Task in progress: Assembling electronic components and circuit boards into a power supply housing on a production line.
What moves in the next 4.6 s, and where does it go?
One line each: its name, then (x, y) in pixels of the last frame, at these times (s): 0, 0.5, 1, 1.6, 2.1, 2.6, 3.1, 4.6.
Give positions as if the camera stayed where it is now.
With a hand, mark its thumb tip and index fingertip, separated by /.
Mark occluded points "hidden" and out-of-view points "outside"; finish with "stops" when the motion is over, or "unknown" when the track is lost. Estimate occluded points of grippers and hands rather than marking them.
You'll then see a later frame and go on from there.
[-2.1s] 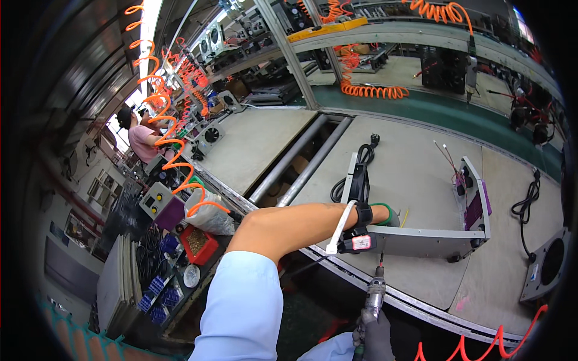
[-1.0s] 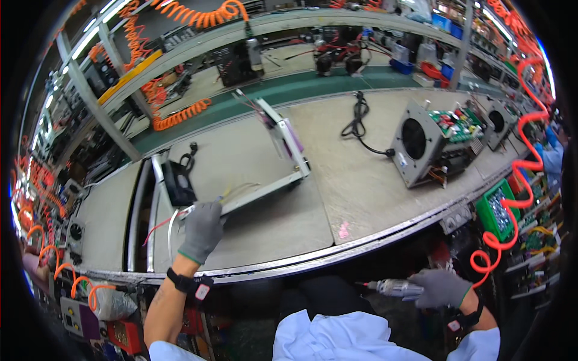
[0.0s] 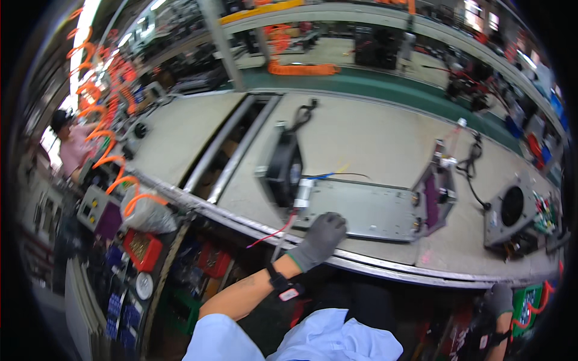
grey metal power supply housing with fan and purple panel: (357, 206) (357, 209) (357, 209) (360, 204) (365, 197) (360, 206) (361, 208) (367, 209)
green circuit board with four blue capacitors: hidden hidden hidden (113, 261) (177, 247) (302, 211) (355, 208) (364, 209)
left hand: (341, 237)/(343, 233) (289, 250)/(287, 244) (114, 247)/(104, 248) (106, 257)/(104, 255) (310, 201)/(318, 198) (307, 189)/(313, 184) (355, 191)/(334, 182) (363, 202)/(359, 189)
right hand: (487, 293)/(492, 297) (310, 313)/(314, 301) (338, 291)/(340, 281) (379, 247)/(386, 230) (376, 237)/(377, 235) (377, 251)/(376, 248) (382, 251)/(381, 247) (376, 221)/(368, 205)

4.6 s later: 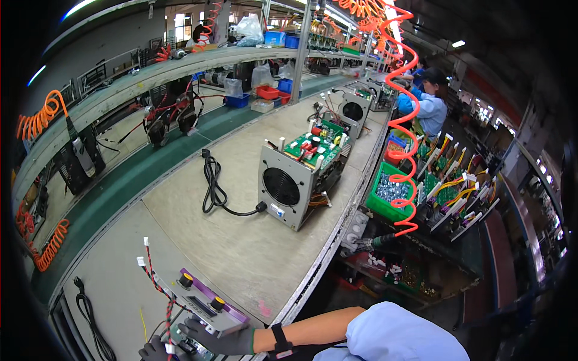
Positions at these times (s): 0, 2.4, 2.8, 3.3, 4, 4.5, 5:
grey metal power supply housing with fan and purple panel: (190, 329) outside stops
green circuit board with four blue capacitors: (185, 342) outside stops
left hand: (176, 348)/(162, 341) outside (108, 358)/(111, 353) (141, 354)/(142, 347) (133, 348)/(129, 342) (132, 349)/(136, 342) (135, 351)/(140, 346)
right hand: (205, 327)/(186, 326) (154, 322)/(153, 320) (140, 329)/(146, 329) (141, 340)/(148, 340) (132, 349)/(133, 341) (141, 350)/(132, 340) (143, 348)/(138, 337)

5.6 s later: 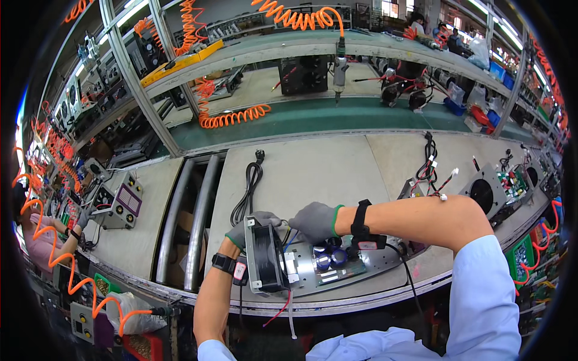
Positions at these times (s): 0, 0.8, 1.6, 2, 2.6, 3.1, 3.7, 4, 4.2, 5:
silver pneumatic screwdriver with orange coiled hose: (340, 70) (347, 70) (392, 93) (484, 170) (400, 279) (402, 282) (389, 287) (376, 291) (376, 289) (386, 279)
small round dish of screws: outside outside outside outside (348, 309) (353, 304) stops
left hand: (279, 221)/(282, 225) (208, 283)/(216, 275) outside outside (352, 313)/(332, 295) (361, 310)/(345, 294) stops
right hand: (303, 235)/(300, 226) (337, 75)/(346, 78) (421, 78)/(405, 81) (452, 176)/(441, 149) (370, 279)/(371, 271) (377, 282)/(377, 269) (360, 283)/(366, 268) (351, 283)/(354, 276) (350, 283)/(352, 275) (365, 273)/(366, 255)

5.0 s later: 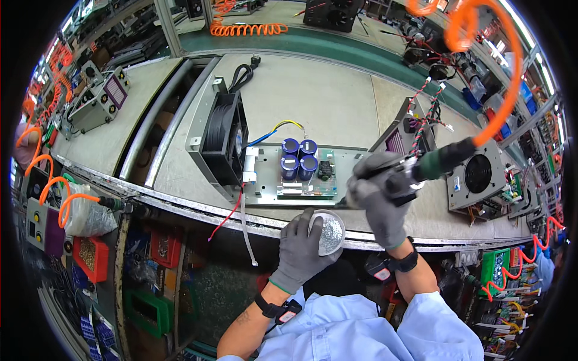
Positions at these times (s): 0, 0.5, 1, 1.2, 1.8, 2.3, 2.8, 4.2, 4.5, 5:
silver pneumatic screwdriver with orange coiled hose: (395, 180) (379, 158) (378, 163) (389, 167) (356, 191) (319, 146) (292, 142) (358, 188) (372, 182) (371, 108)
right hand: (357, 187)/(364, 164) (349, 164)/(353, 147) (345, 161)/(354, 167) (352, 169)/(360, 169) (324, 197)/(328, 182) (282, 161)/(285, 146) (264, 159)/(268, 146) (326, 194)/(331, 192) (334, 187)/(340, 172) (348, 109)/(352, 101)

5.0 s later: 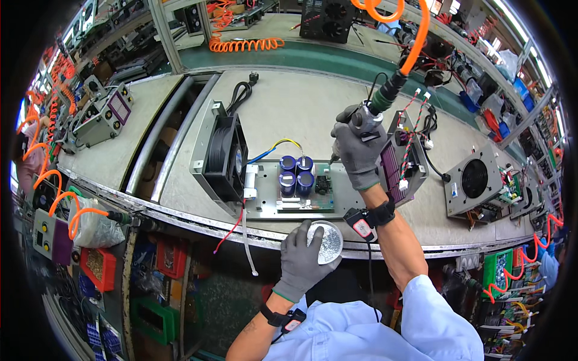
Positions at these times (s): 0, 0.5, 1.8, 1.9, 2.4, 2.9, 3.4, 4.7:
silver pneumatic screwdriver with orange coiled hose: (363, 124) (351, 114) (369, 179) (378, 147) (350, 119) (367, 205) (338, 214) (258, 101)
right hand: (340, 125)/(344, 117) (333, 121)/(338, 118) (343, 177)/(349, 171) (346, 148)/(354, 142) (333, 122)/(338, 116) (332, 195)/(338, 183) (324, 209)/(326, 202) (270, 119)/(274, 110)

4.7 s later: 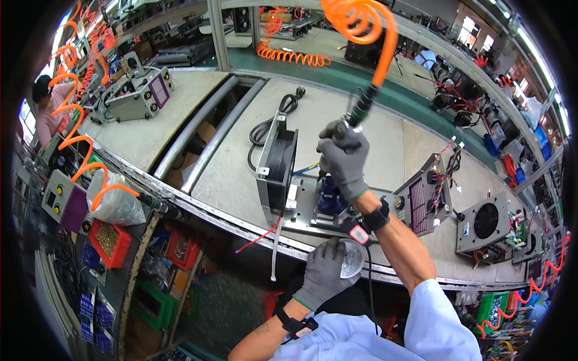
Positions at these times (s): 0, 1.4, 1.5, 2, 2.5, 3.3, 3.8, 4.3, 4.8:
grey metal power supply housing with fan and purple panel: (341, 203) (341, 203) (341, 203) (341, 203) (353, 208) (378, 213) stops
silver pneumatic screwdriver with orange coiled hose: (346, 133) (412, 57) stops
small round dish of screws: (349, 259) (355, 257) (354, 257) (167, 295) (115, 286) stops
left hand: (356, 273)/(343, 244) (353, 280)/(340, 247) (356, 277)/(342, 245) (190, 287)/(156, 280) (117, 279)/(96, 283) (294, 231)/(287, 224) (301, 234)/(295, 230) (305, 236)/(298, 229) (294, 250)/(291, 250)
right hand: (324, 140)/(329, 133) (400, 73)/(404, 75) (404, 105)/(407, 110) (430, 219)/(429, 208) (401, 234)/(411, 225) (402, 252)/(409, 259) (356, 166)/(358, 166) (347, 155)/(345, 153) (368, 196)/(371, 185)

